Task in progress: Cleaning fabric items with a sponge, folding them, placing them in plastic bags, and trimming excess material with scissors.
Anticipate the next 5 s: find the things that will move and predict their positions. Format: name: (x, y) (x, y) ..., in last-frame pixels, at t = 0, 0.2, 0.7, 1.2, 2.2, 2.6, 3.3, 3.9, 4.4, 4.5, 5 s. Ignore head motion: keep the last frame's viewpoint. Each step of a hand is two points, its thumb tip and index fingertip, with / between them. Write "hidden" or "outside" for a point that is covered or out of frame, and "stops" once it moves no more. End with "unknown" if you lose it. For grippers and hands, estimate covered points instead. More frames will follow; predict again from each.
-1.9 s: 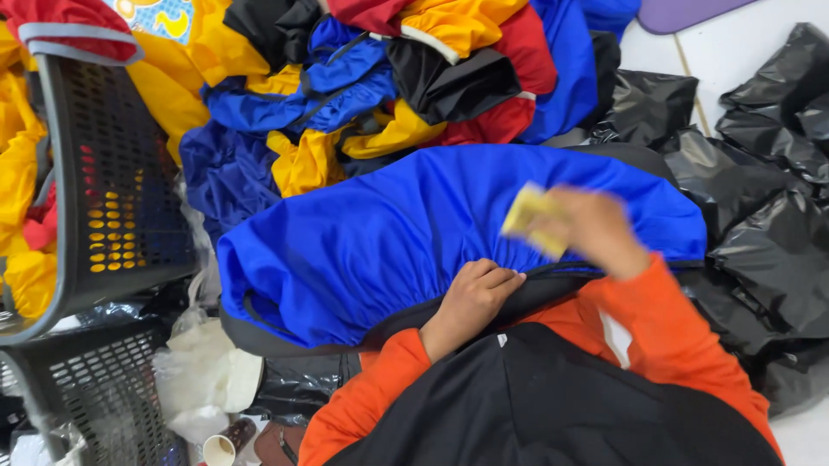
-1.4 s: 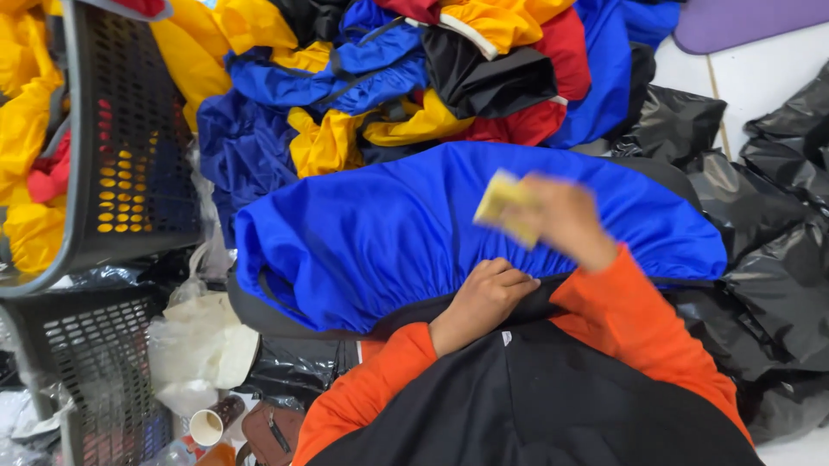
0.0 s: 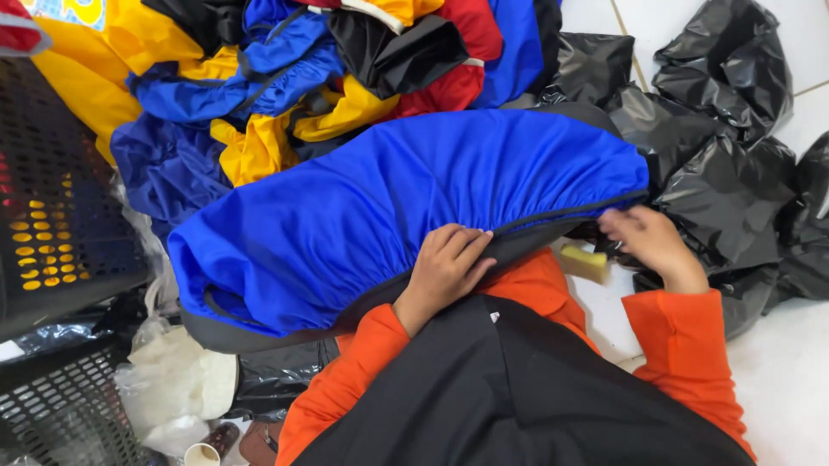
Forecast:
blue fabric seat cover: (408, 207) (409, 204) (400, 205) (368, 224) (363, 221) (351, 227) (351, 237) (384, 225) (405, 207) (412, 202) (399, 206)
left hand: (492, 257)/(490, 232) (514, 264)/(517, 226) (541, 267)/(555, 215) (521, 262)/(519, 261) (232, 324)/(215, 327) (203, 300)/(184, 301) (218, 348)/(139, 414) (369, 294)/(372, 277) (404, 268)/(400, 263) (446, 282)/(421, 249) (460, 283)/(443, 247)
right hand: (610, 216)/(610, 225) (636, 187)/(623, 196) (569, 208)/(610, 186) (496, 234)/(505, 231) (441, 252)/(429, 217) (443, 254)/(432, 219) (446, 258)/(441, 216) (376, 342)/(374, 327) (480, 267)/(498, 201) (476, 254)/(494, 192) (448, 275)/(428, 226)

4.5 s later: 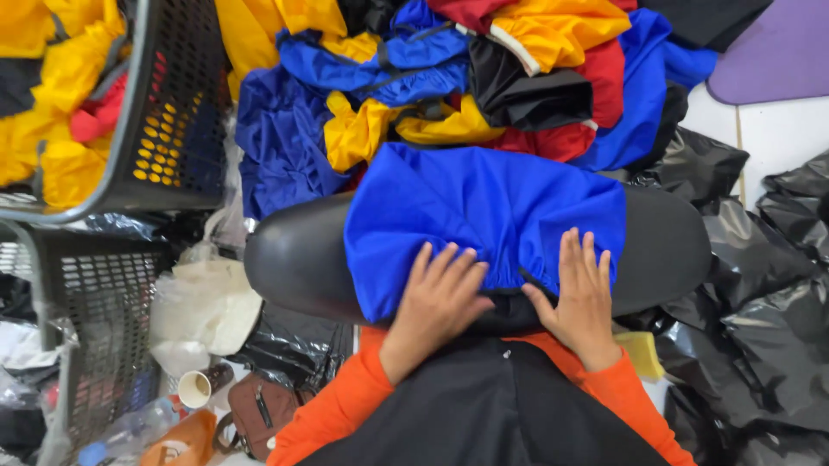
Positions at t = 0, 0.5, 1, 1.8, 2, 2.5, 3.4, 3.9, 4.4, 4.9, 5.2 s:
blue fabric seat cover: (486, 217) (471, 217) (468, 218) (440, 213) (439, 211) (436, 217) (445, 212) (439, 208) (440, 208) (457, 265) (450, 263)
left hand: (496, 300)/(485, 262) (506, 307)/(505, 268) (514, 321)/(501, 255) (470, 295)/(464, 278) (446, 295)/(431, 298) (460, 313)/(449, 264) (471, 266)/(477, 269) (477, 315)/(494, 256) (484, 276)/(479, 254) (425, 330)/(440, 307) (406, 302)/(376, 260)
right hand: (524, 286)/(564, 235) (487, 297)/(488, 245) (560, 255)/(589, 212) (478, 320)/(465, 258) (477, 304)/(470, 260) (460, 310)/(456, 256) (489, 290)/(495, 253) (481, 282)/(485, 249) (522, 262)/(496, 238) (553, 289)/(529, 265) (522, 289)/(514, 259)

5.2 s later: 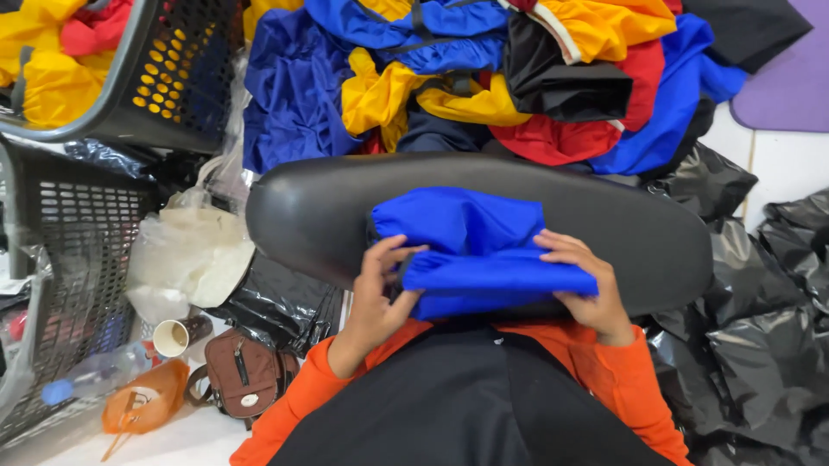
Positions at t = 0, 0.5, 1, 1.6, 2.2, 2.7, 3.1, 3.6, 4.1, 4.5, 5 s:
blue fabric seat cover: (477, 252) (483, 244) (481, 247) (492, 228) (505, 239) (502, 239) (519, 235) (517, 243) (532, 242) (529, 243) (526, 261)
yellow sponge: (627, 360) (627, 360) (627, 360) (627, 360) (627, 360) (627, 360) (627, 360) (627, 360) (627, 360) (620, 374) (544, 239)
left hand: (426, 284)/(403, 236) (486, 287)/(481, 225) (446, 236)/(427, 210) (416, 251)/(429, 224) (465, 344)/(474, 261) (505, 278)/(491, 217) (539, 278)/(539, 217) (509, 233)/(507, 199) (507, 223)/(483, 216) (504, 231)/(532, 207) (509, 269)/(522, 221)
right hand: (545, 290)/(540, 260) (543, 218)/(537, 247) (500, 273)/(519, 234) (446, 337)/(450, 290) (508, 323)/(475, 281) (541, 279)/(536, 261) (552, 234)/(544, 261) (530, 246)/(574, 203) (653, 343)/(676, 324) (627, 384)/(631, 347) (530, 247)/(544, 236)

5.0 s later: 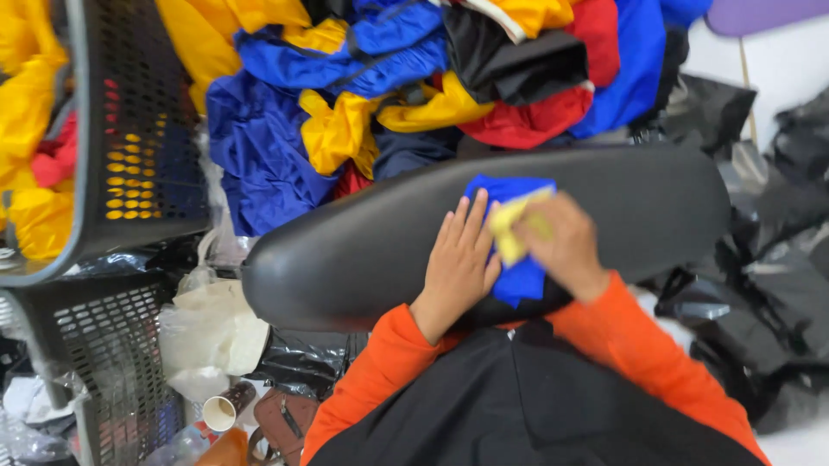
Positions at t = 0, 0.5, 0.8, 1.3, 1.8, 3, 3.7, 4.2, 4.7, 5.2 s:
blue fabric seat cover: (513, 243) (515, 236) (506, 227) (480, 206) (450, 230) (476, 219) (471, 209) (478, 222) (463, 222) (478, 208)
yellow sponge: (518, 224) (624, 178) (545, 218) (604, 195) (492, 190) (533, 168) (520, 229) (618, 231) (631, 226) (631, 226)
left hand: (499, 255)/(498, 205) (494, 256)/(491, 195) (484, 248)/(469, 186) (494, 256)/(510, 241) (489, 268)/(495, 257) (475, 272)/(484, 243) (467, 263)/(474, 241) (461, 268)/(462, 249) (446, 267)/(446, 255) (299, 300)/(273, 296)
right hand: (514, 226)/(526, 211) (613, 166)/(646, 160) (533, 218)/(551, 201) (620, 192)/(634, 179) (481, 218)/(500, 179) (516, 172)/(538, 162) (510, 237)/(523, 212) (601, 208)/(625, 167) (473, 263)/(501, 209) (492, 234)/(506, 195)

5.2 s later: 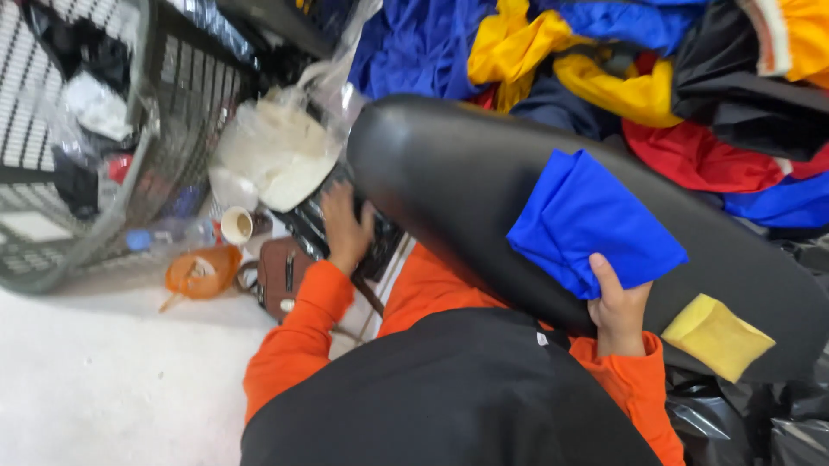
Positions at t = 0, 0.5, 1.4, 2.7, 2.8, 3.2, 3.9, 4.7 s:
blue fabric seat cover: (592, 227) (588, 229) (590, 232) (746, 308) (718, 314) (598, 291) (602, 284) (620, 268)
clear plastic bag: hidden hidden (336, 85) (474, 148) (470, 149) (466, 140) (497, 151) (515, 159)
left hand: (369, 205)/(350, 186) (347, 117)/(334, 83) (314, 89)/(314, 89) (517, 262)/(513, 254) (511, 260)/(495, 264) (516, 229)/(511, 223) (565, 255)/(567, 248) (587, 267)/(585, 266)
right hand: (589, 259)/(628, 232) (588, 263)/(621, 236) (588, 264)/(617, 237) (740, 363)/(778, 338) (725, 365)/(749, 329) (614, 318)/(633, 286) (602, 306)/(630, 281) (609, 297)/(638, 277)

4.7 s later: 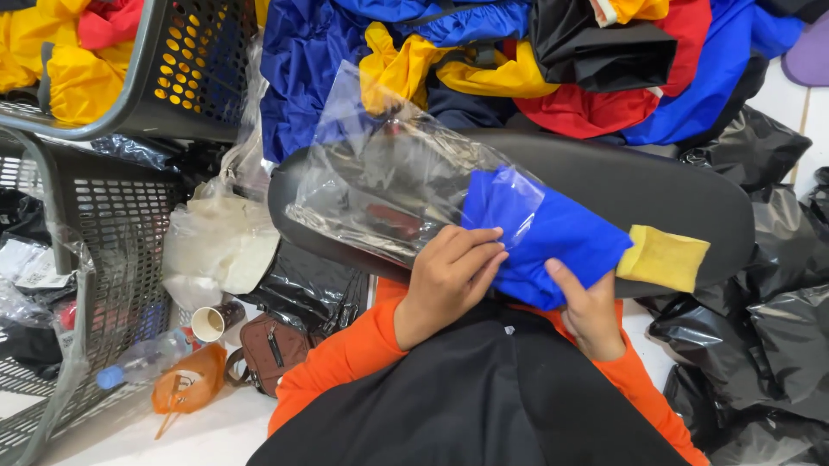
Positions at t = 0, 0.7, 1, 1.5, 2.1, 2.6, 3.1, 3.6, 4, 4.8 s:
blue fabric seat cover: (544, 236) (480, 239) (446, 209) (441, 192) (402, 179) (405, 178) (406, 180) (458, 226) (506, 250) (525, 202)
clear plastic bag: (408, 175) (420, 196) (418, 193) (424, 196) (411, 204) (411, 202) (415, 209) (477, 263) (528, 267) (517, 230)
left hand: (503, 248)/(501, 248) (506, 277)/(508, 225) (511, 283)/(511, 227) (511, 290)/(504, 224) (476, 329)/(477, 250) (449, 281)/(466, 283) (459, 292)/(462, 290) (456, 280)/(454, 277) (461, 264)/(461, 262) (440, 273)/(448, 273)
right hand: (543, 264)/(562, 237) (531, 254)/(510, 255) (501, 247)/(489, 247) (486, 265)/(483, 243) (488, 306)/(474, 308) (494, 231)/(499, 185) (500, 236)/(499, 204) (537, 388)/(592, 316) (625, 336)/(644, 302) (592, 327)/(592, 321)

